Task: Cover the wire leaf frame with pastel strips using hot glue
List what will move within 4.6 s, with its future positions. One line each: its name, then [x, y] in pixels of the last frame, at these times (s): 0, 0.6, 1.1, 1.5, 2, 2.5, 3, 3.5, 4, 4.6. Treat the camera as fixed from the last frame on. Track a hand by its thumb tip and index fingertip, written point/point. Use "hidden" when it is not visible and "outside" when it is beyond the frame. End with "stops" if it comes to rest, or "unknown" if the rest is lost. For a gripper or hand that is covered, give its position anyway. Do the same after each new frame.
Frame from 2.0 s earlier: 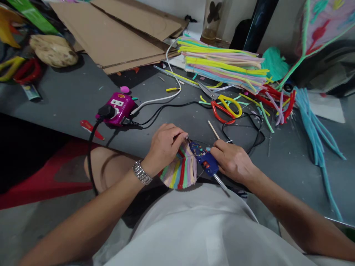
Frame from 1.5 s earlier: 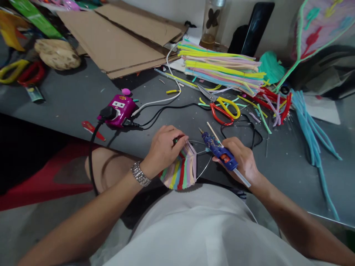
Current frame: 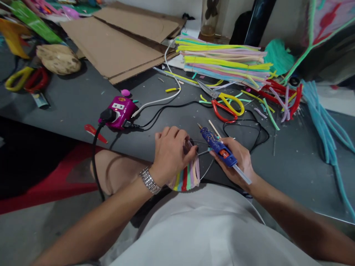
left hand: [194, 146]/[187, 142] [194, 147]/[187, 146] [192, 148]/[187, 144] [193, 149]/[187, 145] [191, 149]/[187, 146] [190, 151]/[192, 142] [190, 150]/[188, 143] [189, 151]/[185, 148] stops

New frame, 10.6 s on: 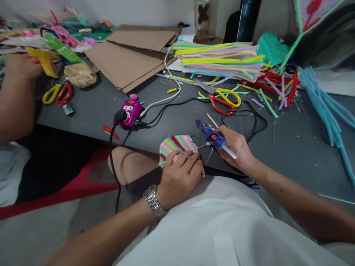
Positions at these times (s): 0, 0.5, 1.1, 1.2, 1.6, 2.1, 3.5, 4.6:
blue hot glue gun: [211, 135] [212, 135] [230, 163] [227, 166] [220, 168] [218, 168] [217, 170] [211, 150]
right hand: [213, 141]/[215, 139] [214, 141]/[215, 140] [230, 166]/[230, 164] [229, 167]/[228, 167] [222, 165]/[224, 167] [222, 166]/[225, 168] [221, 166]/[226, 170] [206, 155]/[207, 146]

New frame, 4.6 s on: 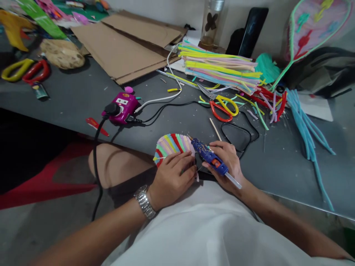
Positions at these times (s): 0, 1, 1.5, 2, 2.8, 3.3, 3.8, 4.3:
blue hot glue gun: [210, 156] [205, 159] [206, 156] [208, 151] [209, 149] [206, 149] [206, 143] [209, 141]
wire leaf frame with pastel stripes: [177, 153] [174, 153] [175, 154] [176, 155] [176, 151] [177, 150] [179, 146] [181, 144]
left hand: [195, 171]/[197, 168] [194, 171]/[196, 167] [195, 176]/[198, 176] [189, 181]/[193, 185] [191, 174]/[195, 178] [189, 176]/[192, 178] [193, 167]/[195, 171] [193, 166]/[197, 165]
right hand: [204, 161]/[205, 151] [201, 164]/[200, 154] [200, 163]/[204, 157] [201, 159]/[204, 153] [203, 159]/[204, 150] [200, 158]/[204, 150] [200, 151]/[204, 143] [202, 150]/[206, 143]

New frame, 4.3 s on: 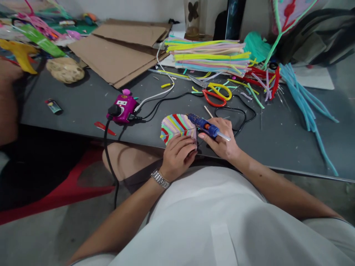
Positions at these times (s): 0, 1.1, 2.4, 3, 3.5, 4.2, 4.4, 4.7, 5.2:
blue hot glue gun: [205, 126] [205, 127] [227, 136] [219, 146] [221, 146] [219, 148] stops
left hand: [194, 151]/[197, 149] [194, 145]/[196, 147] [192, 148]/[192, 144] [190, 147]/[193, 147] [190, 147]/[192, 149] [190, 149]/[193, 150] [190, 149]/[193, 151] [190, 149]/[193, 151] [189, 151]/[192, 154]
right hand: [199, 135]/[203, 129] [198, 134]/[201, 129] [222, 147]/[222, 145] [217, 154]/[229, 166] [218, 154]/[221, 161] [217, 156]/[217, 159] [216, 156]/[217, 159] [217, 157]/[217, 158] [215, 156]/[214, 157]

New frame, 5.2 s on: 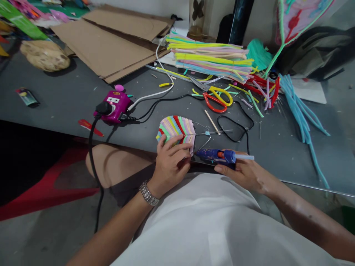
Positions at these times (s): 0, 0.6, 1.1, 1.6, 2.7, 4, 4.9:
blue hot glue gun: [217, 157] [215, 158] [217, 156] [216, 156] [264, 136] [281, 143] [281, 143]
left hand: [187, 158]/[190, 161] [185, 159]/[189, 161] [186, 159]/[189, 161] [186, 159]/[189, 162] [184, 159]/[187, 163] [183, 155]/[186, 160] [185, 150]/[188, 152]
right hand: [215, 165]/[213, 165] [214, 167]/[214, 168] [215, 165]/[215, 168] [213, 165]/[214, 168] [261, 138]/[253, 139] [205, 160]/[194, 155] [204, 161]/[194, 155]

